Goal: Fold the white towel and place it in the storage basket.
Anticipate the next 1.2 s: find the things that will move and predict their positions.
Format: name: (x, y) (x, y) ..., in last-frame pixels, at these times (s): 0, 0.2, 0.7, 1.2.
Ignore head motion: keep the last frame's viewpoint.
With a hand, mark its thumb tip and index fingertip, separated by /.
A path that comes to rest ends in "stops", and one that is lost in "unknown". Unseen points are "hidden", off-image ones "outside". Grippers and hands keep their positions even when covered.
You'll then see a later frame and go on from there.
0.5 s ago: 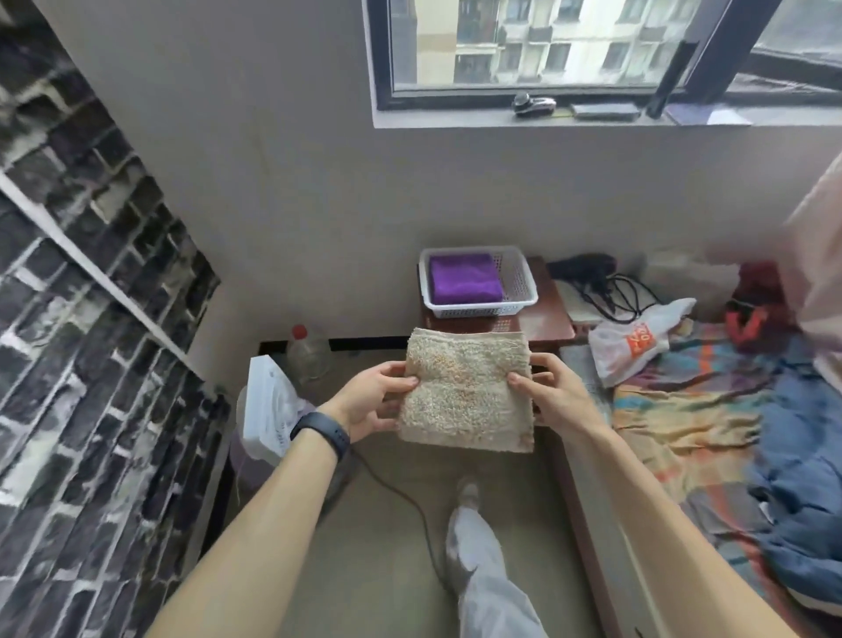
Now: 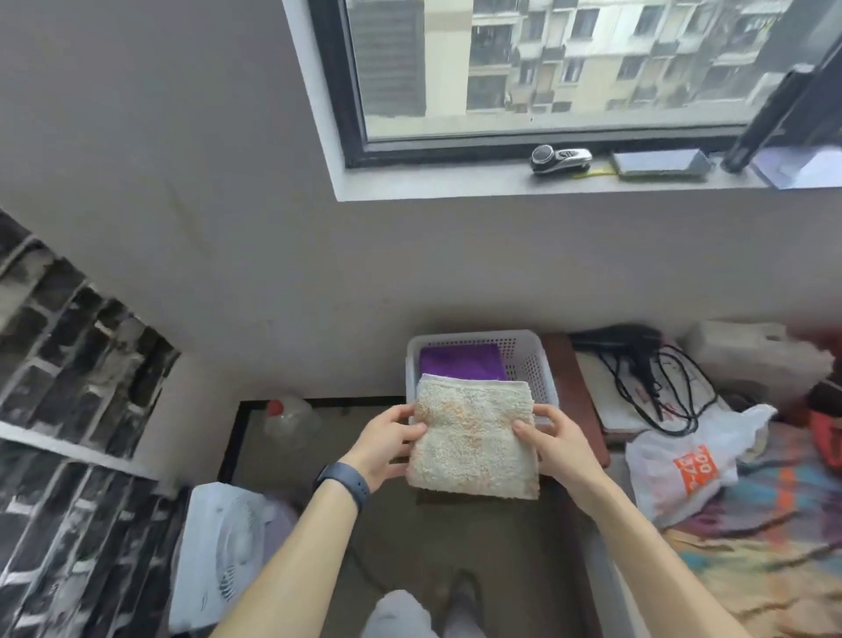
folded white towel: (474, 437) (473, 396) (465, 375) (461, 365)
left hand: (425, 427)/(429, 412) (432, 389)/(435, 382) (431, 365)/(429, 369) (451, 378)/(449, 350)
right hand: (513, 424)/(516, 413) (506, 382)/(512, 375) (490, 357)/(496, 354) (475, 373)/(478, 353)

